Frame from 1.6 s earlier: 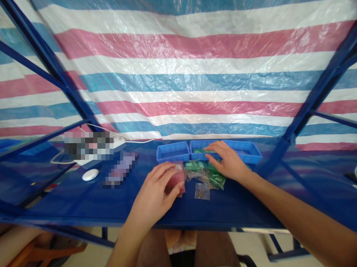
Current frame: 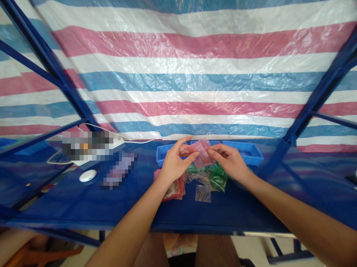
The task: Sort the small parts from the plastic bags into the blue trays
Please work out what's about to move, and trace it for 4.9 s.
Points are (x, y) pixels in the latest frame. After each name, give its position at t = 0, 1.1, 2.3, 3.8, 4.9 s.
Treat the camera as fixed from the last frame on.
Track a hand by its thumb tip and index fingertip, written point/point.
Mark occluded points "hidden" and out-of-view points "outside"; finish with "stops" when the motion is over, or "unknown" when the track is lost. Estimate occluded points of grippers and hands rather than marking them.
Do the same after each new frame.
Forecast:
pink zip bag: (200, 152) (201, 155) (201, 157) (201, 151) (204, 160)
left hand: (199, 153)/(193, 137) (197, 154)/(194, 145) (197, 152)/(193, 143) (201, 156)/(196, 144) (206, 164)/(206, 155)

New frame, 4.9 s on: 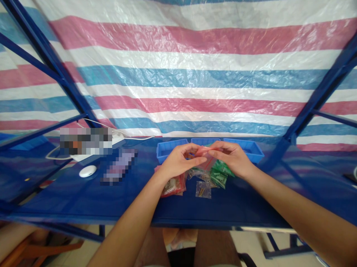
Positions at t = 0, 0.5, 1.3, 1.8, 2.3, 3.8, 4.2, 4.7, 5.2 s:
pink zip bag: (205, 156) (187, 139) (177, 146) (179, 150) (178, 145) (170, 151) stops
left hand: (207, 160)/(207, 152) (185, 144)/(186, 140) (170, 147)/(177, 144) (175, 150)/(178, 148) (170, 144)/(176, 145) (182, 154)/(180, 157) (182, 155)/(182, 154) (184, 149)/(185, 150) (196, 156)/(198, 157)
right hand: (211, 154)/(209, 152) (217, 142)/(215, 139) (215, 142)/(213, 145) (216, 142)/(213, 146) (216, 142)/(213, 147) (214, 145)/(212, 151) (205, 163)/(206, 168) (202, 191)/(198, 183) (201, 189)/(195, 179)

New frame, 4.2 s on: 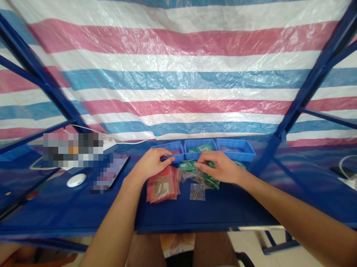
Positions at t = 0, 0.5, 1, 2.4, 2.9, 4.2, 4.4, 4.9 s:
small clear parts bag: (197, 192) (195, 188) (193, 191) (194, 159) (195, 161) (194, 162) (194, 161) (198, 154)
left hand: (175, 158)/(175, 157) (176, 153)/(178, 154) (189, 160)/(190, 160) (195, 166)/(196, 157) (193, 168)/(195, 159) (193, 168)/(197, 152) (193, 165)/(195, 151) (197, 156)/(204, 142)
right hand: (197, 166)/(199, 171) (196, 195)/(191, 186) (195, 193)/(189, 183) (197, 164)/(197, 156) (198, 169)/(196, 158) (196, 165)/(196, 160) (195, 165)/(196, 161) (199, 159)/(198, 150)

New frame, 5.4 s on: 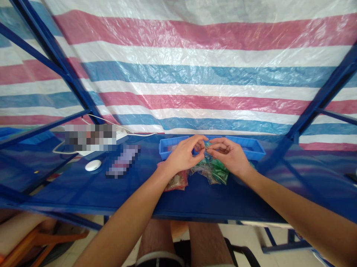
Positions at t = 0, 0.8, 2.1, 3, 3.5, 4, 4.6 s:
small clear parts bag: (206, 147) (232, 133) (234, 141) stops
small clear parts bag: hidden hidden (200, 165) (205, 156) (203, 148) (205, 148) (207, 148)
left hand: (203, 153)/(209, 142) (196, 146)/(199, 144) (198, 149)/(200, 147) (203, 152)/(207, 145) (201, 145)/(204, 141) (206, 146)/(207, 139) (204, 152)/(209, 142)
right hand: (209, 152)/(210, 143) (233, 132)/(232, 130) (203, 165)/(197, 164) (207, 154)/(206, 149) (209, 151)/(210, 143) (207, 156)/(206, 146) (209, 151)/(210, 143)

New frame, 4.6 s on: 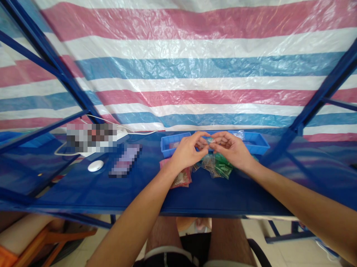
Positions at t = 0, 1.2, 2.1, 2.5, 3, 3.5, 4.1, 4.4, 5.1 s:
small clear parts bag: (210, 144) (211, 142) (211, 140) (227, 128) (238, 139) (240, 140) (244, 142) stops
left hand: (207, 148)/(212, 137) (210, 142)/(211, 136) (210, 144)/(208, 135) (203, 137)/(204, 132) (204, 139)/(206, 136) (205, 142)/(208, 139) (206, 140)/(208, 139) (203, 137)/(206, 132) (205, 138)/(207, 133)
right hand: (212, 146)/(213, 138) (213, 145)/(214, 144) (213, 144)/(216, 140) (229, 130)/(228, 126) (236, 139)/(236, 138) (230, 135)/(234, 136) (225, 138)/(223, 136) (202, 185)/(192, 171) (201, 171)/(196, 167)

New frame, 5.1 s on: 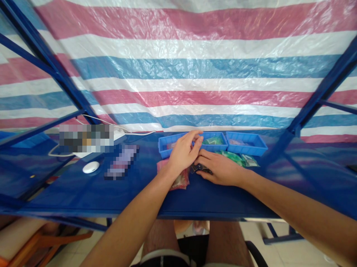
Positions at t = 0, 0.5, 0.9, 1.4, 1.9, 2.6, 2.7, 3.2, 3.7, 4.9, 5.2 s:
small green parts bag: hidden (199, 164) (205, 147) (206, 139) (211, 139) (209, 141) (210, 140) (206, 140) (214, 138) (206, 140) (207, 138)
left hand: (203, 139)/(205, 134) (203, 139)/(205, 134) (210, 145)/(211, 142) (207, 144)/(206, 135) (212, 149)/(212, 141) (207, 144)/(205, 134) (206, 143)/(203, 135) (206, 143)/(206, 138) (207, 142)/(206, 137) (212, 150)/(210, 138) (205, 141)/(203, 135)
right hand: (199, 173)/(193, 169) (201, 167)/(192, 165) (208, 150)/(207, 148) (210, 147)/(211, 138) (212, 144)/(215, 138) (213, 143)/(214, 141) (214, 140)/(216, 139) (216, 138)/(214, 138) (215, 140)/(218, 140) (211, 144)/(211, 141) (216, 139)/(215, 133)

